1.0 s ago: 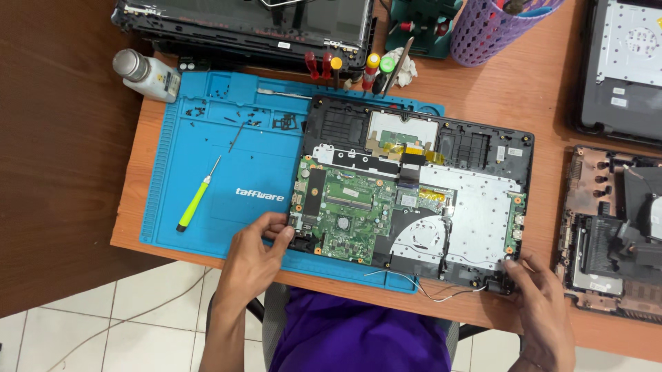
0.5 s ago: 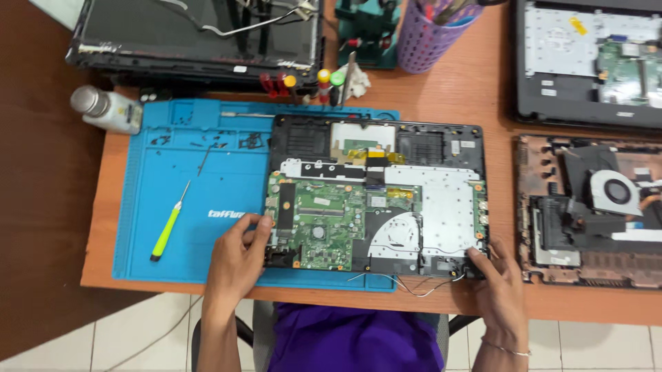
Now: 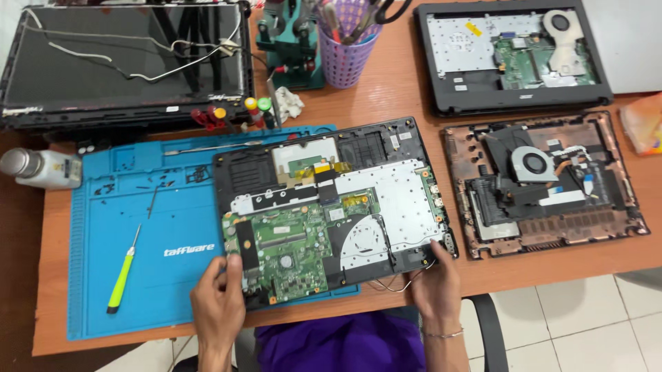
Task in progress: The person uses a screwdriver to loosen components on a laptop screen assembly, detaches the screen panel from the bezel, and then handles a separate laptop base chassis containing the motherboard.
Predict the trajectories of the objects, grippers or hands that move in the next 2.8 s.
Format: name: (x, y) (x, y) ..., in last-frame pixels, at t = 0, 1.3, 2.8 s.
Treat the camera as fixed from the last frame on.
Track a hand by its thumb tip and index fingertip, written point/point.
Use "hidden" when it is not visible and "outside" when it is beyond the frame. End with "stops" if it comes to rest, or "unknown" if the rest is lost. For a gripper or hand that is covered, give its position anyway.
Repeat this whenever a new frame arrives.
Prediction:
black laptop chassis with green motherboard and silver plate: (333, 212) (331, 260) (313, 251)
left hand: (234, 257)/(238, 277) (300, 187)/(307, 190) (235, 327)/(238, 293)

